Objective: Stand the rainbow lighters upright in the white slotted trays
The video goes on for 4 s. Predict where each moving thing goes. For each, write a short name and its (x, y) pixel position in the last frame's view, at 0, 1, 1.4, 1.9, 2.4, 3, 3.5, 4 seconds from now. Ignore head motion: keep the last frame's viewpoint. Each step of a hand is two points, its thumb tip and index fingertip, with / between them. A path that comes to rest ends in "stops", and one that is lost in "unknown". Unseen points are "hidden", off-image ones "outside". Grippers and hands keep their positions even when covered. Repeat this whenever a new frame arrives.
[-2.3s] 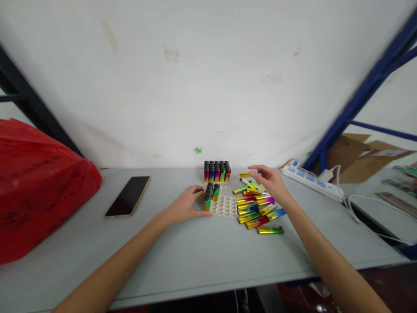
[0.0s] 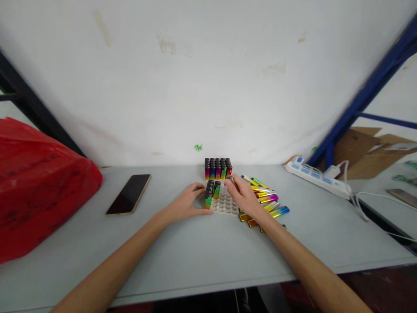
gold rainbow lighter: (233, 183) (218, 194) stops
silver-gold lighter: (249, 181) (249, 181) (249, 182) (248, 180) (242, 181) (230, 189) stops
right hand: (226, 181)/(230, 190) (215, 195)/(222, 200) (241, 177)/(240, 180) (245, 177)/(247, 179) (238, 172)/(240, 173) (222, 187)/(235, 199) (224, 188)/(235, 198) (225, 189)/(235, 198)

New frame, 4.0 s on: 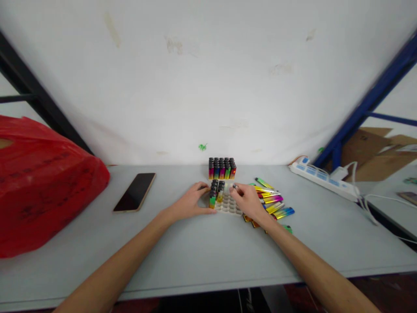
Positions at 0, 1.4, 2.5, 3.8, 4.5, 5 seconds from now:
silver-gold lighter: (237, 189) (219, 197) (219, 197) (219, 197) (219, 197) hidden
green-gold lighter: (263, 183) (263, 183) (247, 177) (240, 189) (226, 201) (220, 199)
right hand: (229, 189)/(239, 198) (232, 187)/(237, 194) (240, 175)/(242, 182) (231, 185)/(239, 196) (223, 197)/(235, 205) (218, 204)/(227, 206)

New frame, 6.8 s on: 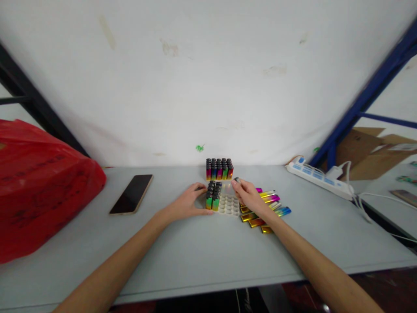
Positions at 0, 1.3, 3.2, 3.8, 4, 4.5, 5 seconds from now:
gold rainbow lighter: (238, 183) (227, 191) (222, 189) stops
green-gold lighter: hidden hidden (243, 179) (241, 186) (240, 188) (237, 184) (226, 190)
right hand: (231, 182)/(238, 193) (225, 188)/(229, 194) (238, 176)/(237, 183) (239, 177)/(242, 194) (237, 178)/(241, 195) (238, 176)/(230, 187) (227, 186)/(231, 193)

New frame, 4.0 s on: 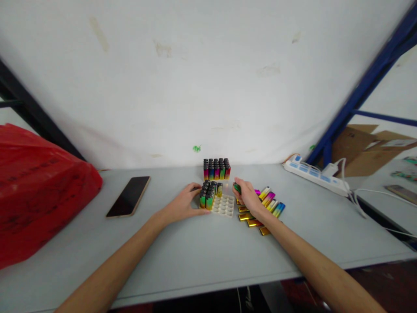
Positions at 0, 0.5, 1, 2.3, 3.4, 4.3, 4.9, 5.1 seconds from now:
green-gold lighter: (237, 188) (234, 184) (224, 190) (219, 192) stops
magenta-gold lighter: (257, 192) hidden hidden (247, 178) (241, 186) (237, 189) (233, 189) (228, 198)
right hand: (234, 177)/(238, 195) (234, 176)/(228, 187) (224, 186)/(228, 193) (246, 180)/(247, 178) (230, 185)/(240, 193) (227, 188)/(237, 196) (225, 187)/(231, 196) (222, 194)/(228, 201)

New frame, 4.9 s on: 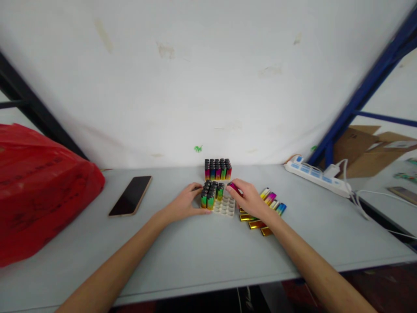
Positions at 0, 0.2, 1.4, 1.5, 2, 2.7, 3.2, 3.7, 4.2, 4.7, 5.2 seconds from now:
magenta-gold lighter: (235, 189) (229, 198) (219, 194) (219, 194) (219, 194) (219, 194) (219, 194) (219, 194) (219, 194) hidden hidden
silver-gold lighter: (265, 193) (265, 193) (265, 191) (261, 191) (246, 184) (238, 187) (237, 188) (233, 188) (222, 200) (219, 198) (218, 199)
right hand: (227, 187)/(232, 196) (223, 194)/(230, 201) (260, 187)/(265, 186) (257, 188)/(261, 184) (241, 175)/(239, 177) (232, 187)/(241, 195) (230, 189)/(240, 196) (227, 186)/(232, 195) (221, 194)/(230, 203) (216, 204)/(226, 206) (248, 183)/(251, 187)

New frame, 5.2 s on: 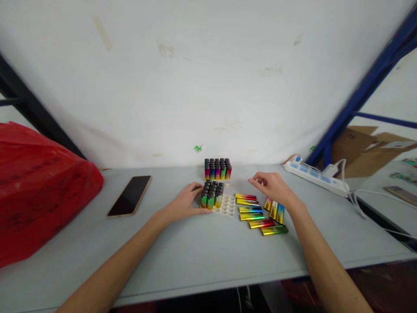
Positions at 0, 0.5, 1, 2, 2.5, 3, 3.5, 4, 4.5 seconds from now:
red-gold lighter: (246, 197) (246, 187) (248, 178) (234, 188) (226, 201) (218, 201) stops
silver-gold lighter: (247, 202) (247, 202) (247, 202) (247, 202) (247, 202) (247, 202) (247, 202) (247, 202) (243, 192)
blue-gold lighter: (250, 209) (250, 209) (250, 209) (250, 209) (250, 209) (250, 209) (250, 209) (250, 209) (246, 199)
green-gold lighter: (251, 216) (251, 216) (251, 216) (251, 216) (251, 216) (251, 216) (251, 216) (251, 216) (251, 206)
red-gold lighter: (261, 223) (261, 223) (261, 223) (261, 223) (261, 223) (261, 223) (261, 223) (261, 223) (257, 212)
magenta-gold lighter: (268, 203) (268, 203) (268, 203) (268, 203) (268, 203) (268, 203) (268, 203) (265, 194) (262, 187)
silver-gold lighter: (274, 209) (274, 209) (274, 209) (274, 209) (274, 209) (274, 209) (274, 209) (271, 199) (269, 191)
right hand: (249, 182)/(251, 186) (246, 189)/(247, 189) (247, 170)/(244, 177) (225, 186)/(230, 196) (220, 199)/(227, 204) (212, 209)/(219, 208) (211, 208)/(222, 206) (250, 218)/(247, 200) (247, 211)/(243, 193)

